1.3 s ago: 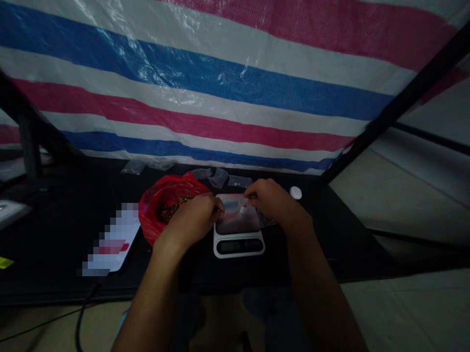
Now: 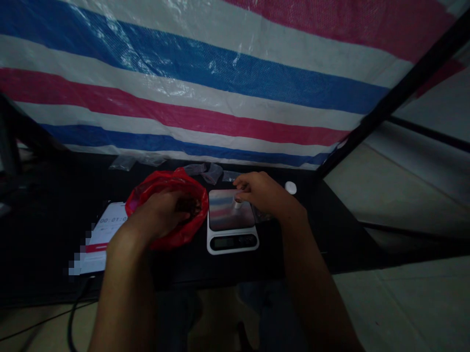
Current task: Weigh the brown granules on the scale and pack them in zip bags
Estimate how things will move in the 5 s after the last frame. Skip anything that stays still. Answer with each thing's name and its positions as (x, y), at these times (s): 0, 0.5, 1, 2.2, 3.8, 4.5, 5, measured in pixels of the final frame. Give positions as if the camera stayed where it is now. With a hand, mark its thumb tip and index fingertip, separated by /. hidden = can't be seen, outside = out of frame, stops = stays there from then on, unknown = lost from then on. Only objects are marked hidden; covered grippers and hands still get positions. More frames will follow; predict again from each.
right hand: (237, 197)/(231, 190) (239, 190)/(228, 189) (240, 190)/(228, 189) (250, 182)/(242, 178) (247, 182)/(241, 180) (247, 183)/(242, 181) (251, 190)/(246, 192)

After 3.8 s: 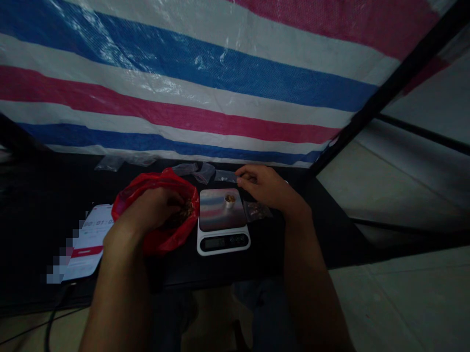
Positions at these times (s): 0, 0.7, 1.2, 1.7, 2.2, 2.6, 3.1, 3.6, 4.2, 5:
right hand: (237, 181)/(232, 179) (238, 182)/(232, 180) (242, 190)/(237, 192) (241, 194)/(237, 199) (241, 194)/(237, 196) (239, 196)/(236, 196) (239, 192)/(236, 192) (238, 190)/(235, 189) (239, 188)/(236, 187) (240, 195)/(236, 196)

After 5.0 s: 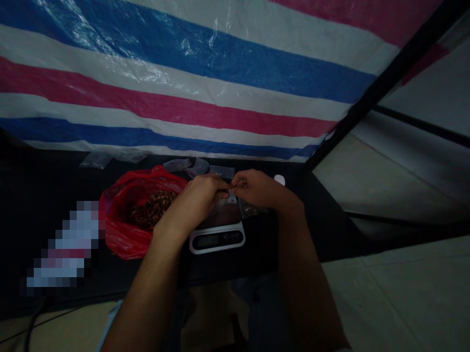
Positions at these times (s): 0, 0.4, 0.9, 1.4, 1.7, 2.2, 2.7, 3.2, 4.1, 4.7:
left hand: (225, 192)/(235, 192) (223, 195)/(236, 191) (218, 194)/(237, 189) (221, 190)/(234, 188) (221, 192)/(234, 181) (218, 192)/(233, 173) (197, 187)/(206, 178) (197, 195)/(206, 191) (219, 187)/(225, 180) (220, 188)/(226, 178)
right hand: (234, 191)/(230, 192) (237, 199)/(232, 200) (241, 193)/(234, 196) (237, 188)/(232, 190) (230, 187)/(229, 187) (235, 188)/(233, 190) (227, 213)/(222, 210) (226, 193)/(223, 197) (222, 204)/(218, 206) (230, 187)/(224, 189)

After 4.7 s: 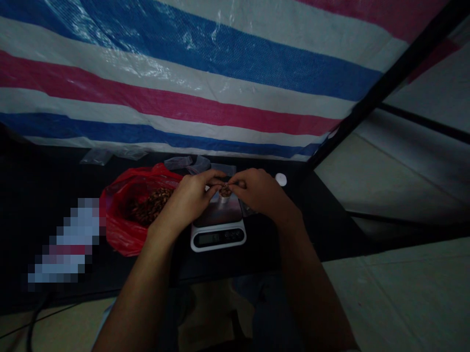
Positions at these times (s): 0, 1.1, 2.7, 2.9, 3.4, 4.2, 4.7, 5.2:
small clear measuring cup: (225, 195) (225, 195) (225, 189) (223, 188) (221, 178) (220, 198) stops
small clear zip bag: hidden (252, 172) (208, 192) (208, 191) (206, 184) (195, 176) (201, 179) (206, 183)
left hand: (222, 185)/(228, 176) (219, 176)/(223, 169) (213, 201)/(215, 176) (215, 199)/(216, 172) (217, 195)/(217, 164) (216, 179)/(202, 155) (222, 190)/(210, 161) (206, 168)/(210, 175)
right hand: (231, 185)/(226, 187) (259, 167)/(254, 167) (227, 197)/(219, 186) (227, 194)/(216, 184) (220, 183)/(209, 169) (220, 211)/(214, 193) (217, 181)/(215, 183) (219, 175)/(220, 178)

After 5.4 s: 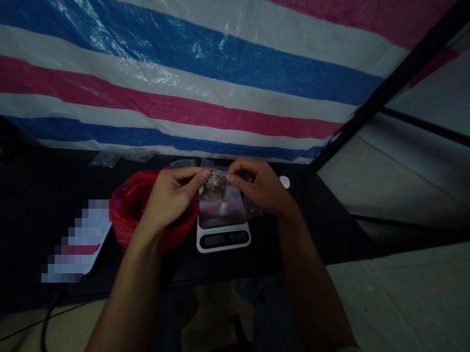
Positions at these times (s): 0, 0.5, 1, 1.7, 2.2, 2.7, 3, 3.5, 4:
small clear zip bag: (214, 186) (216, 186) (217, 187) (219, 185) (256, 168) (250, 190) stops
left hand: (217, 172)/(215, 176) (215, 170)/(214, 174) (218, 174)/(216, 178) (214, 171)/(213, 175) (143, 173)/(129, 163) (147, 189)/(155, 183) (157, 186)/(157, 164) (163, 216)/(168, 207) (157, 211)/(165, 212)
right hand: (227, 178)/(228, 181) (224, 176)/(226, 180) (221, 176)/(221, 179) (223, 174)/(229, 177) (255, 166)/(258, 167) (180, 207)/(173, 208) (168, 227)/(169, 211) (167, 222)/(167, 212) (175, 206)/(168, 214)

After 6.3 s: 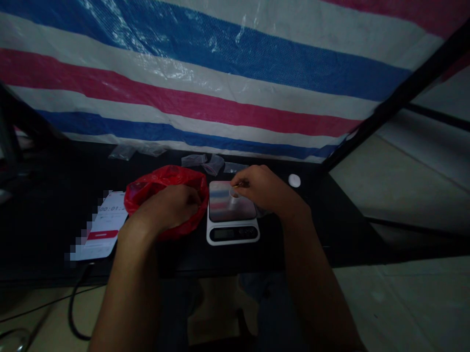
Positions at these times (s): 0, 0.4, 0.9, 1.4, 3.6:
left hand: (192, 208)/(199, 209) (191, 205)/(199, 211) (207, 193)/(214, 196) (232, 189)/(235, 187) (194, 207)/(196, 212)
right hand: (235, 191)/(229, 192) (235, 193)/(228, 190) (234, 189)/(229, 191) (242, 179)/(231, 183) (240, 176)/(237, 177)

